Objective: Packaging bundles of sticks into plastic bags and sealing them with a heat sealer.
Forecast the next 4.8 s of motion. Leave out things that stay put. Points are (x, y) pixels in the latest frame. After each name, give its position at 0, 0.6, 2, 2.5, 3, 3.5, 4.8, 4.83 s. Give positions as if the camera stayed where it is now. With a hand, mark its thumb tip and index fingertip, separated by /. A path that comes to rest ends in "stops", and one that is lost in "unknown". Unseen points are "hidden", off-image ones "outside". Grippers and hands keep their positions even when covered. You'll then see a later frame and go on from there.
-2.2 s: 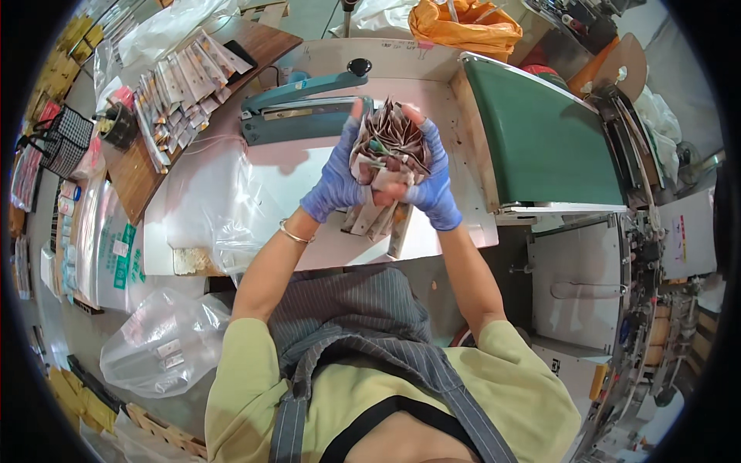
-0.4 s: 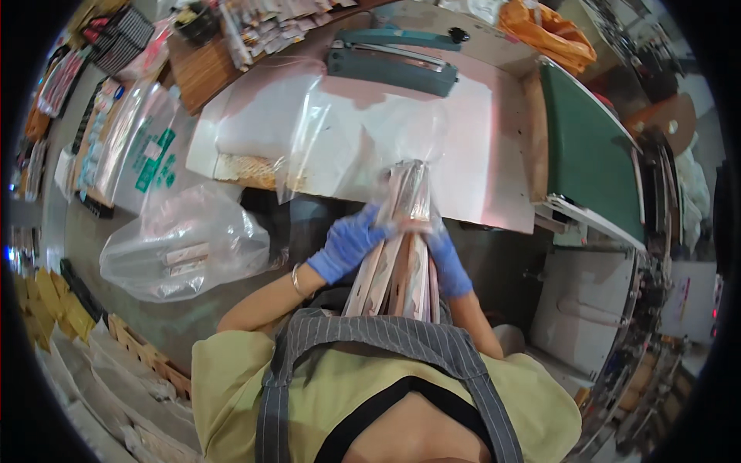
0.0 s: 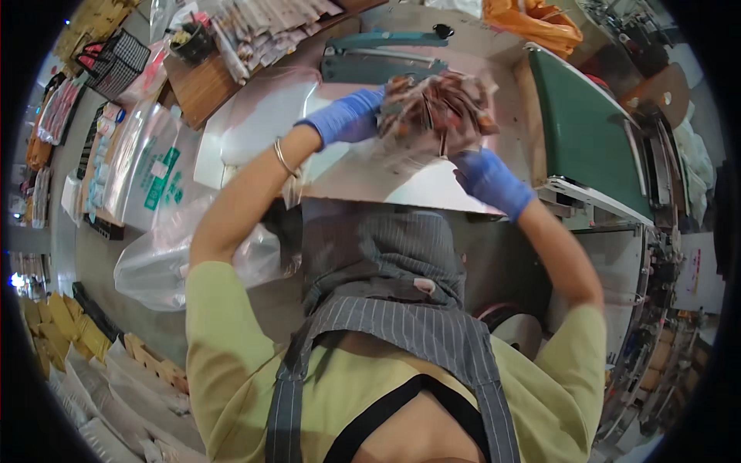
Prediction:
bundle of paper-wrapped sticks: (437, 116) (430, 115) (429, 131) (420, 124) (422, 128) (407, 82) (387, 167) (388, 165)
small clear plastic bag: (431, 130) (439, 94) (435, 117) (435, 117) (434, 112) (412, 67) (380, 158) (381, 156)
single paper-wrapped stick: hidden hidden (467, 93) (603, 233) hidden hidden hidden hidden
single paper-wrapped stick: hidden hidden hidden hidden hidden (234, 42) (221, 54) (221, 53)
left hand: (385, 120)/(401, 101) (410, 73)/(378, 68) (405, 75)/(386, 78) (385, 61)/(380, 59) (400, 61)/(390, 63) (386, 23)/(365, 34) (241, 74)/(229, 82) (243, 74)/(230, 82)
right hand: (460, 166)/(459, 161) (471, 63)/(493, 23) (502, 77)/(496, 66) (663, 273)/(665, 259) (482, 143)/(491, 110) (467, 44)/(469, 50) (439, 222)/(425, 195) (439, 219)/(426, 194)

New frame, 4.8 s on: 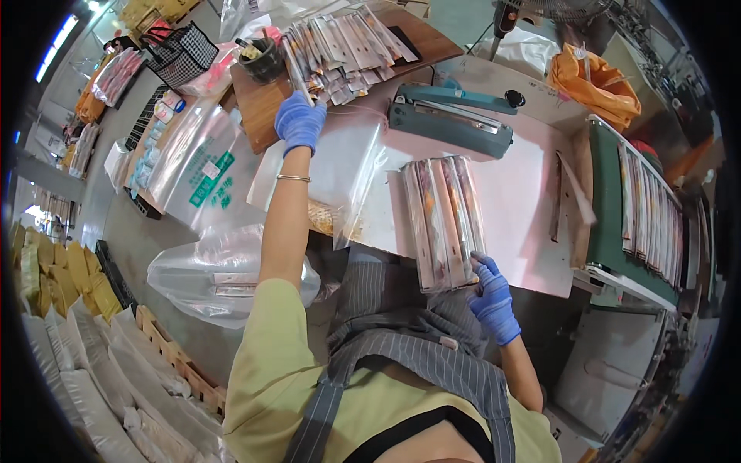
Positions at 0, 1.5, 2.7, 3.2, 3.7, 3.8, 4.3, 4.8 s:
bundle of paper-wrapped sticks: (443, 222) (449, 219) (489, 248) (505, 204) (473, 163) (491, 149) (447, 170) (447, 195)
small clear plastic bag: (443, 228) (449, 225) (488, 233) (507, 200) (474, 159) (490, 146) (448, 168) (447, 190)
single paper-wrapped stick: (298, 76) (439, 232) hidden hidden hidden hidden hidden hidden
teal heat sealer with lever: (454, 113) (454, 113) (454, 113) (457, 114) (455, 86) (436, 77) (455, 104) (457, 111)
left hand: (316, 98)/(302, 103) (466, 300)/(461, 290) (447, 162)/(452, 162) (503, 175)/(500, 168) (470, 142)/(471, 138) (479, 123)/(480, 122) (429, 147)/(427, 148) (435, 172)/(428, 171)
right hand: (480, 285)/(473, 259) (464, 257)/(454, 242) (515, 214)/(527, 170) (520, 84)/(523, 85) (499, 57)/(498, 56) (476, 34)/(476, 33) (509, 100)/(509, 99) (555, 125)/(552, 124)

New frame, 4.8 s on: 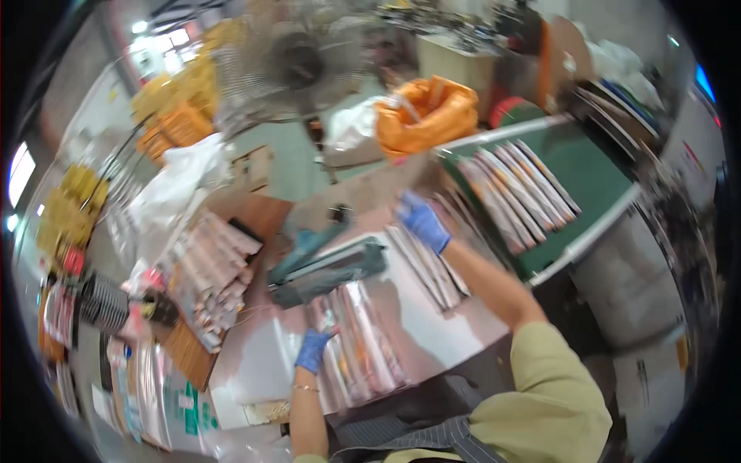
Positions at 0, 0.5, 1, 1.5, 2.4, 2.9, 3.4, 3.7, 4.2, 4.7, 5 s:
bundle of paper-wrapped sticks: (357, 344) (328, 359) stops
small clear plastic bag: (354, 338) (330, 349) stops
bundle of paper-wrapped sticks: (434, 257) (403, 255) (416, 281) (405, 256) (404, 317) (396, 410) (388, 431) (390, 429) (392, 429) (380, 427) (379, 426)
small clear plastic bag: hidden hidden hidden hidden hidden (257, 379) (257, 379) (271, 376) (269, 377) (276, 393) (282, 387)
left hand: (338, 326)/(335, 325) (370, 258)/(362, 257) (408, 262)/(399, 256) (414, 301)/(385, 251) (409, 339)/(384, 280) (392, 399)/(405, 373) (323, 390)/(320, 384) (332, 377)/(325, 372) (322, 375)/(317, 377) (281, 400)/(282, 397) (306, 399)/(304, 395)
right hand: (396, 207)/(394, 206) (409, 232)/(424, 219) (420, 255)/(409, 263) (419, 323)/(437, 227) (416, 345)/(420, 268) (383, 376)/(383, 341) (351, 384)/(349, 383) (353, 380)/(350, 380) (352, 376)/(351, 377) (337, 382)/(335, 383) (338, 380)/(338, 381)

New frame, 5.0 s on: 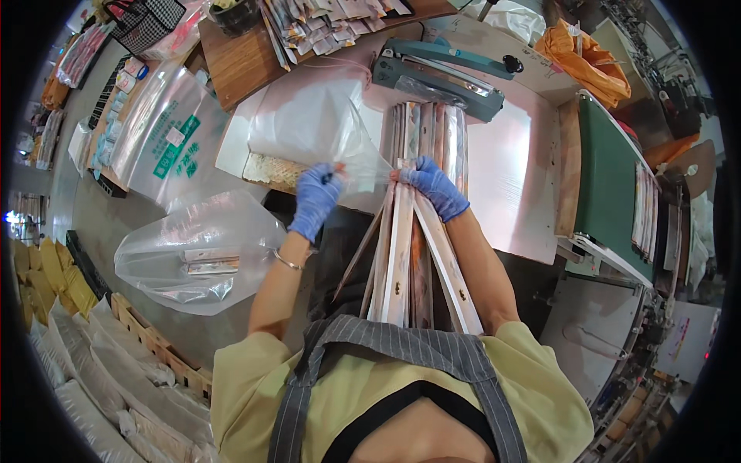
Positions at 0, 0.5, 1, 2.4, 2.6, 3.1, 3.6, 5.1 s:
bundle of paper-wrapped sticks: (428, 139) (428, 139) (428, 139) (428, 139) (428, 139) (428, 139) (428, 139) (199, 109)
small clear plastic bag: (428, 134) (428, 134) (428, 134) (428, 134) (428, 134) (428, 134) (428, 134) (132, 196)
teal heat sealer with lever: (440, 75) (440, 75) (440, 75) (440, 75) (440, 75) (440, 75) (431, 60) (444, 79)
bundle of paper-wrapped sticks: (408, 249) (426, 253) (432, 257) (517, 176) (559, 186) (551, 195) (480, 176) (155, 110)
small clear plastic bag: (345, 141) (375, 148) (424, 130) (529, 203) (576, 196) (584, 195) (490, 156) (147, 120)
large clear plastic sack: (197, 252) (197, 252) (197, 252) (197, 252) (197, 252) (197, 252) (197, 252) (208, 281)
left hand: (335, 175)/(337, 170) (383, 194)/(383, 195) (416, 155)/(444, 139) (491, 184)/(504, 173) (531, 96)/(544, 88) (564, 157)/(569, 140) (479, 119)/(474, 120) (141, 222)/(129, 211)
right hand: (399, 175)/(394, 177) (423, 173)/(419, 175) (438, 175)/(433, 158) (522, 233)/(526, 213) (594, 201)/(595, 195) (580, 166)/(589, 163) (489, 24)/(488, 23) (210, 229)/(211, 138)

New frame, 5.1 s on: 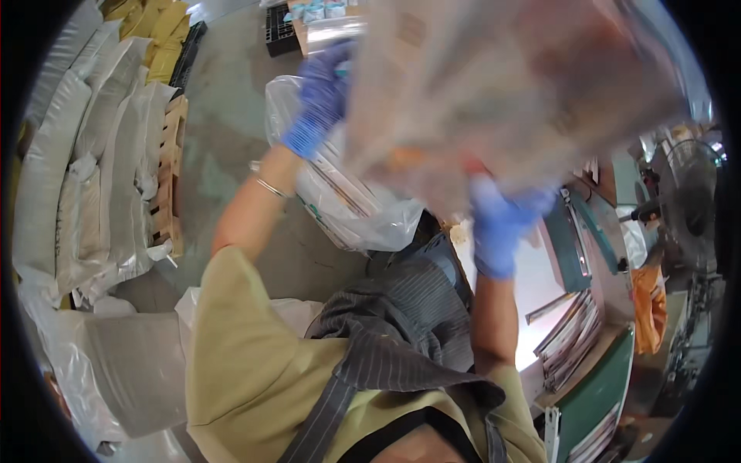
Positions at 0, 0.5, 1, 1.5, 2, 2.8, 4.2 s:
bundle of paper-wrapped sticks: (486, 98) (327, 168) (259, 149) (340, 171) hidden hidden hidden
small clear plastic bag: (486, 98) (327, 168) (254, 147) (340, 171) hidden hidden hidden
bundle of paper-wrapped sticks: (527, 87) (336, 159) (257, 150) (343, 173) hidden hidden hidden
small clear plastic bag: (527, 87) (336, 156) (250, 149) (343, 173) hidden hidden hidden
large clear plastic sack: (342, 185) (335, 196) (358, 155) (356, 182) (342, 141) hidden hidden
bundle of paper-wrapped sticks: (570, 339) (570, 339) (570, 339) (570, 339) (570, 339) (570, 339) (562, 314)
left hand: (348, 89)/(347, 70) (293, 148)/(303, 123) (282, 144)/(308, 107) (300, 149)/(313, 101) (268, 75)/(270, 66) (532, 291)/(547, 275) (590, 296)/(583, 280)
right hand: (456, 172)/(523, 139) (371, 209)/(389, 167) (320, 195)/(326, 156) (344, 190)/(357, 168) (373, 150)/(380, 144) (603, 400)/(607, 407) (595, 327)/(599, 335)

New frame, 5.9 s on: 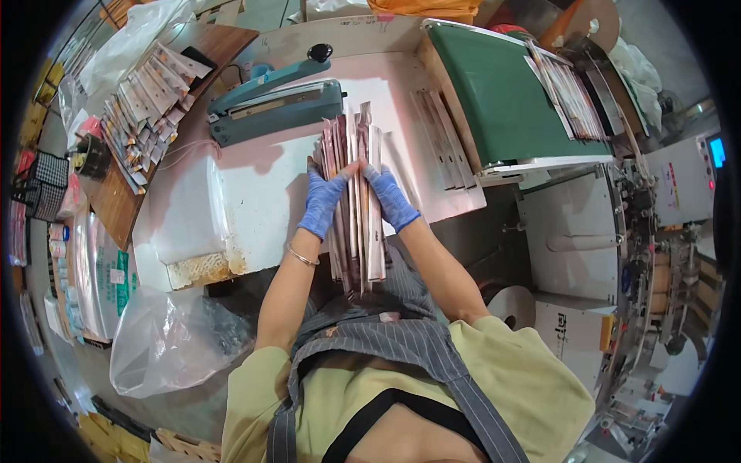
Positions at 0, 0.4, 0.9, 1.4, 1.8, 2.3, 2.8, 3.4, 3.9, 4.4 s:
bundle of paper-wrapped sticks: (352, 199) (318, 153) (300, 220) (325, 220) (306, 121) (306, 178) (338, 268) (320, 277) stops
small clear plastic bag: (191, 208) (191, 208) (191, 208) (191, 208) (191, 208) (191, 208) (191, 208) (191, 215) (198, 212) (214, 228)
small handful of paper-wrapped sticks: hidden hidden (390, 180) (428, 172) stops
left hand: (348, 169)/(317, 158) (317, 161)/(295, 119) (290, 206)/(234, 192) (319, 181)/(302, 165) (303, 207)/(257, 123) (300, 219)/(268, 132) (291, 228)/(307, 211) (247, 212)/(248, 214) (218, 221)/(219, 222) (191, 233)/(190, 235)
right hand: (369, 164)/(371, 163) (334, 154)/(336, 117) (374, 169)/(390, 156) (323, 181)/(315, 185) (316, 216)/(318, 123) (314, 233)/(318, 98) (294, 208)/(279, 214) (257, 226)/(258, 233) stops

